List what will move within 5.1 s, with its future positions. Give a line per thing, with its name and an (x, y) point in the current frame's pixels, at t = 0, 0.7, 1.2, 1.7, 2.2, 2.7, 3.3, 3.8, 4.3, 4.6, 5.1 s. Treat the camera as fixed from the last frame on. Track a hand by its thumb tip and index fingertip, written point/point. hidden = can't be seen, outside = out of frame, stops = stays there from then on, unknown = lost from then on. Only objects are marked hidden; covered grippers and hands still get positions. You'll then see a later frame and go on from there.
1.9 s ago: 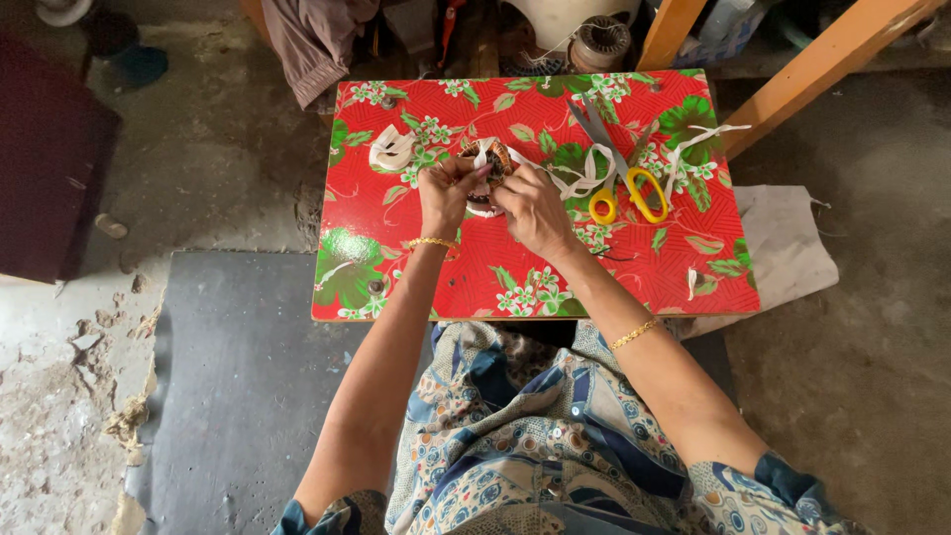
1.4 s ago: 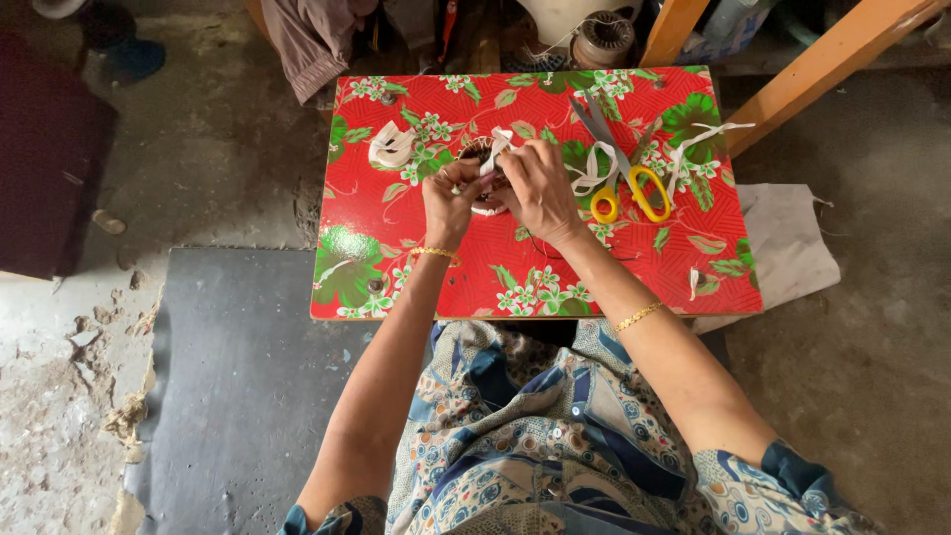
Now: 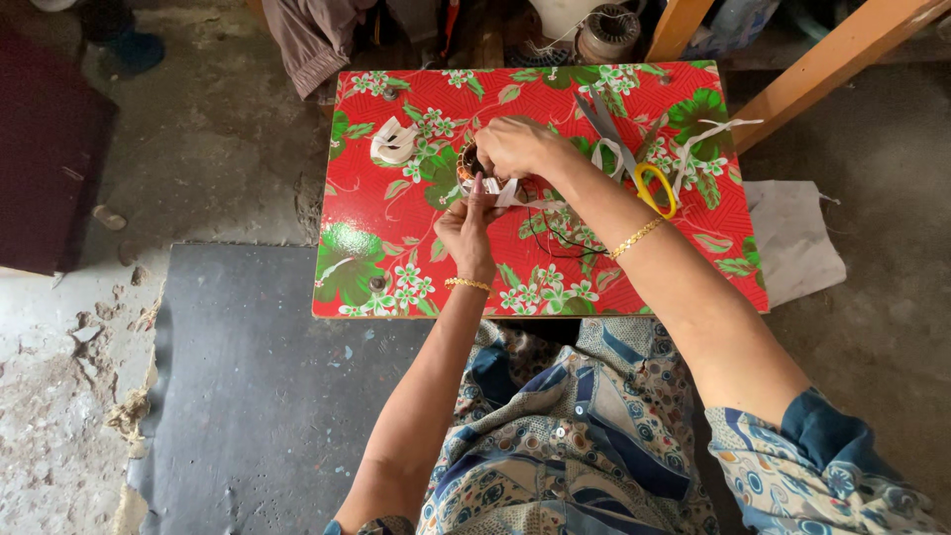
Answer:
long white binding ribbon: (507, 196) (508, 196) (514, 197) (509, 198) (512, 202) (515, 200) (511, 187) (530, 177) (515, 196) (521, 188) (531, 223)
left hand: (482, 190)/(489, 196) (495, 189)/(479, 192) (493, 198)/(466, 201) (482, 195)/(489, 194) (496, 195)/(496, 192) (507, 205)/(502, 210) stops
right hand: (508, 170)/(493, 169) (505, 162)/(494, 160) (496, 168)/(493, 170) (491, 165)/(494, 165) (488, 171)/(488, 171) (492, 170)/(486, 168) (503, 64)/(508, 81) (590, 71)/(590, 53) (541, 201)/(532, 198) (559, 202)/(571, 194) (575, 290)/(579, 272)

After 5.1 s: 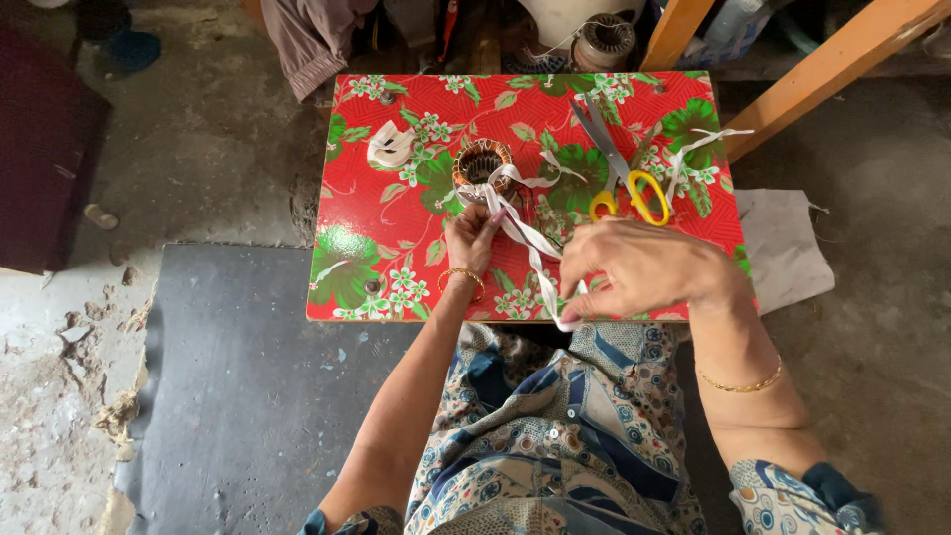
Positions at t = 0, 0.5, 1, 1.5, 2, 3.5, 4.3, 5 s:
long white binding ribbon: (523, 233) (525, 252) (527, 247) (526, 249) (527, 249) (509, 228) (497, 185) (495, 218)
right hand: (565, 303)/(569, 284) (504, 172)/(493, 170) (485, 171)/(499, 163) (483, 173)/(479, 168) (502, 180)/(489, 175) (477, 136)/(479, 131) (537, 43)/(544, 46) (507, 178)/(489, 179)

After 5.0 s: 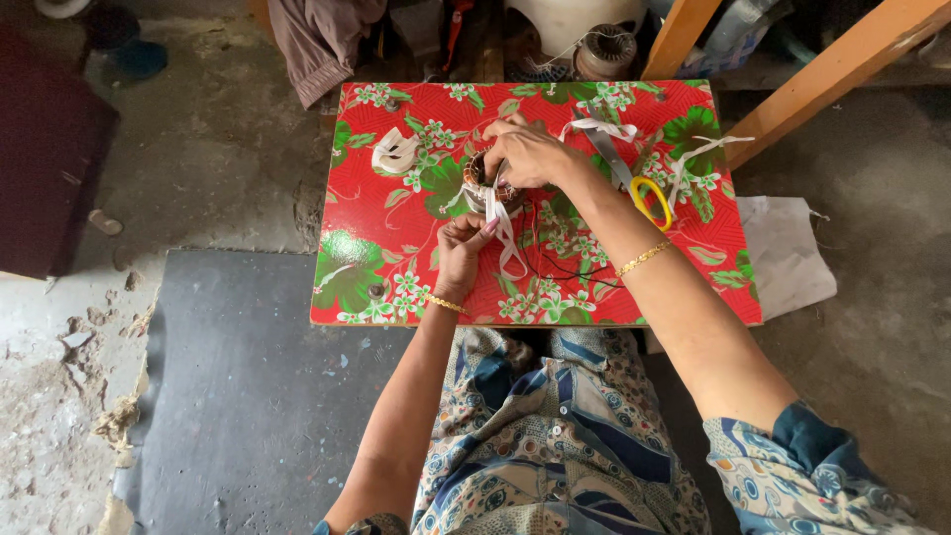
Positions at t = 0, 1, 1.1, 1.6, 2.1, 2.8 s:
long white binding ribbon: (501, 217) (493, 190) (486, 199) (485, 202) (488, 191) (493, 156)
left hand: (493, 225)/(489, 228) (485, 220)/(478, 225) (482, 220)/(476, 225) (484, 217)/(479, 221) (502, 220)/(494, 220) (493, 212)/(489, 205)
right hand: (513, 177)/(494, 179) (521, 141)/(505, 131) (501, 164)/(487, 157) (513, 179)/(498, 179) (502, 147)/(501, 157) (506, 90)/(504, 94)

